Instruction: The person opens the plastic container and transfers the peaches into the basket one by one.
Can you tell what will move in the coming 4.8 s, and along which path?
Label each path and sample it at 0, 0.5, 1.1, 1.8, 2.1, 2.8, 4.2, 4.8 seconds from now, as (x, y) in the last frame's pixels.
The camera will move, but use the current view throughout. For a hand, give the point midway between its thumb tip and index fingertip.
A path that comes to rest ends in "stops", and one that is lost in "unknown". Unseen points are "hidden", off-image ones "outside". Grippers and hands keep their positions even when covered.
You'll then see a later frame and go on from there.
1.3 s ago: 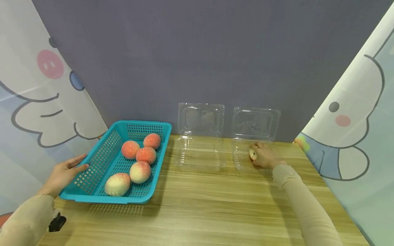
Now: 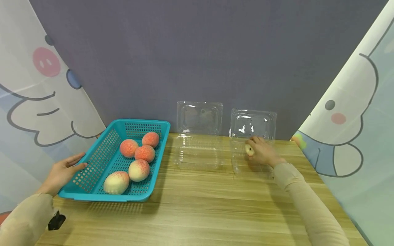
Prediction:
pale yellow and red peach: (251, 149) (248, 148) (240, 146) (220, 143) (209, 142) (185, 143) (129, 179) (121, 182)
clear plastic clamshell container: (252, 143) (253, 151) (259, 164) stops
right hand: (249, 152) (245, 151) (236, 148) (216, 145) (205, 144) (179, 146) (120, 186) (112, 188)

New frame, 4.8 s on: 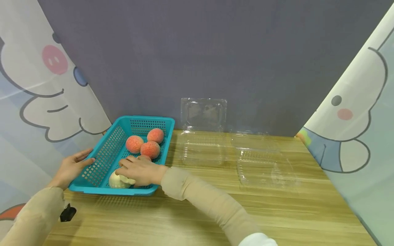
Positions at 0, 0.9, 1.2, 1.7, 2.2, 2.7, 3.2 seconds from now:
pale yellow and red peach: (127, 177) (113, 162) (111, 159) (109, 158) (111, 157) (114, 157) (119, 155)
right hand: (119, 183) (102, 170) (100, 165) (99, 164) (104, 161) (107, 161) (121, 157)

